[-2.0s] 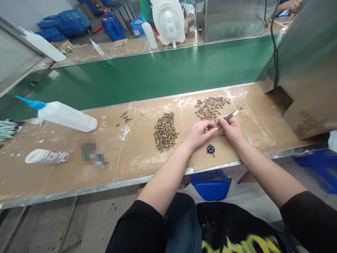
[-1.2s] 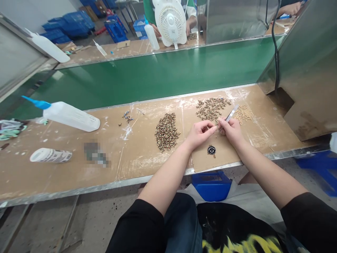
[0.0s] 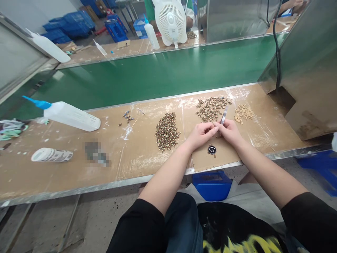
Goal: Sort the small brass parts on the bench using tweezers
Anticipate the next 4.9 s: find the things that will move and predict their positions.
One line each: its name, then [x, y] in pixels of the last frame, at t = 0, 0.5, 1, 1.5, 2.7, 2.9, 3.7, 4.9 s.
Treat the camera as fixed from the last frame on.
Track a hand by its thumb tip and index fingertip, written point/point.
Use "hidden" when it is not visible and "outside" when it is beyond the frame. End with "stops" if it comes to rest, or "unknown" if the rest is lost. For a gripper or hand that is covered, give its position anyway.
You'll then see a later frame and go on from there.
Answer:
metal tweezers: [223, 118] [223, 118] [223, 118] [223, 118] [222, 117] [222, 117] [222, 117] [230, 118]
left hand: [220, 129]/[212, 136] [218, 129]/[211, 138] [218, 128]/[212, 137] [218, 128]/[212, 137] [217, 128]/[214, 137] [217, 128]/[214, 137] [217, 128]/[212, 138] [218, 128]/[215, 125]
right hand: [211, 123]/[216, 129] [211, 123]/[217, 129] [211, 123]/[216, 129] [211, 123]/[216, 129] [211, 123]/[215, 129] [211, 123]/[215, 129] [213, 123]/[217, 130] [219, 119]/[211, 121]

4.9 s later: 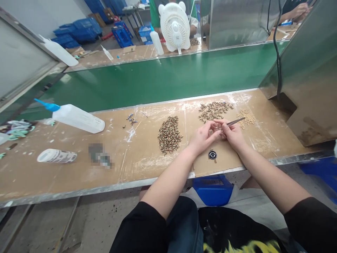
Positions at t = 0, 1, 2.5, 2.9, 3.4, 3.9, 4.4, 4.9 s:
metal tweezers: [232, 123] [231, 123] [230, 124] [229, 125] [236, 120] [244, 118] [242, 117] [240, 118]
left hand: [220, 132]/[217, 129] [219, 130]/[217, 124] [217, 128]/[212, 132] [216, 127]/[216, 128] [209, 123]/[205, 131] [192, 118]/[194, 126] [215, 125]/[213, 132] [217, 142]/[215, 142]
right hand: [221, 124]/[213, 125] [229, 118]/[222, 126] [225, 120]/[220, 125] [224, 121]/[220, 128] [245, 109]/[236, 117] [246, 108]/[238, 117] [239, 111]/[233, 118] [235, 112]/[231, 120]

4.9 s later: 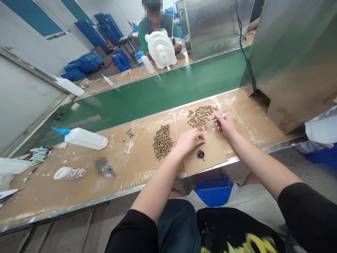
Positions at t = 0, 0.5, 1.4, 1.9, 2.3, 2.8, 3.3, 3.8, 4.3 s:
metal tweezers: [220, 117] [218, 118] [209, 120] [211, 119] [210, 119] [208, 119] [208, 119] [207, 121] [210, 119]
left hand: [205, 142]/[203, 142] [200, 129]/[198, 130] [192, 124]/[191, 123] [194, 126]/[192, 124] [195, 127]/[192, 126] [195, 126]/[191, 127] [196, 126]/[195, 125] [195, 127]/[196, 129] [194, 124]/[196, 122]
right hand: [214, 112]/[214, 120] [212, 116]/[210, 122] [198, 120]/[198, 125] [201, 119]/[200, 124] [201, 120]/[200, 125] [200, 120]/[199, 125] [199, 119]/[199, 127] [198, 123]/[199, 128] [201, 121]/[202, 127]

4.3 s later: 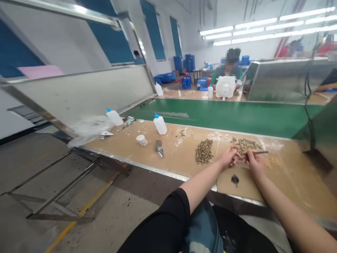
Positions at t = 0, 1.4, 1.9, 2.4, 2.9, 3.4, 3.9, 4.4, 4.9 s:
metal tweezers: [256, 153] [250, 163] [243, 167] [242, 168] [241, 168] [243, 170] [260, 155] [262, 152] [255, 172]
left hand: [239, 150]/[238, 150] [211, 156]/[210, 156] [239, 146]/[238, 146] [238, 147]/[239, 146] [238, 147]/[239, 147] [239, 148]/[239, 147] [242, 151]/[241, 149] [244, 154]/[243, 150] [242, 151]/[242, 148]
right hand: [247, 151]/[244, 156] [243, 161]/[241, 170] [234, 169]/[240, 177] [234, 171]/[238, 178] [233, 170]/[237, 177] [234, 172]/[238, 179] [256, 151]/[255, 160] [261, 144]/[263, 155] [245, 170]/[243, 176]

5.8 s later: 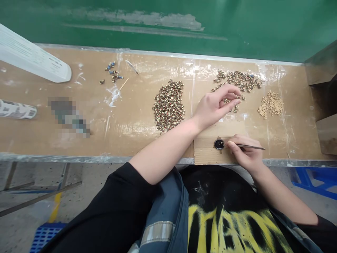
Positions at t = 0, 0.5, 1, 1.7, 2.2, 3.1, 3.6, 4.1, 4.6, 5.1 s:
metal tweezers: [244, 145] [274, 100] [264, 98] [263, 98] [260, 98] [257, 100] [261, 99] [257, 103] [302, 123] [285, 125]
left hand: [240, 102]/[240, 97] [237, 107]/[235, 102] [233, 110]/[232, 104] [233, 108]/[230, 103] [230, 109]/[228, 103] [224, 93]/[221, 92] [217, 117]/[218, 118] [215, 118]/[216, 117] [228, 107]/[226, 105] [227, 106]/[231, 106]
right hand: [228, 145]/[225, 149] [264, 95]/[253, 103] [252, 91]/[242, 101] [250, 91]/[241, 102] [247, 92]/[238, 104] [243, 94]/[238, 105] [252, 92]/[240, 100] [244, 97]/[237, 101] [296, 119]/[280, 119] [276, 121]/[266, 122]

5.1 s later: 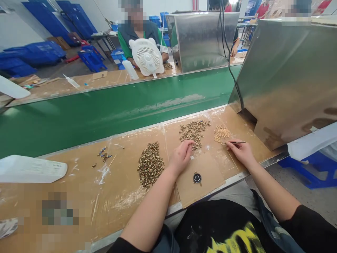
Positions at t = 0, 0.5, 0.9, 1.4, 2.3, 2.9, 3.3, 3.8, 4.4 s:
metal tweezers: [234, 142] [233, 140] [201, 138] [205, 136] [204, 137] [205, 135] [206, 137] [202, 137] [201, 138]
left hand: [190, 146]/[194, 144] [193, 148]/[198, 148] [189, 141]/[191, 149] [187, 141]/[187, 149] [186, 140]/[188, 149] [187, 141]/[189, 146] [186, 143]/[188, 148] [186, 142]/[186, 148] [184, 141]/[185, 148]
right hand: [226, 142]/[225, 144] [225, 140]/[224, 143] [191, 141]/[192, 146] [195, 138]/[194, 141] [194, 138]/[193, 142] [197, 136]/[194, 138] [196, 138]/[193, 138] [193, 139]/[190, 139] [192, 141]/[190, 140]

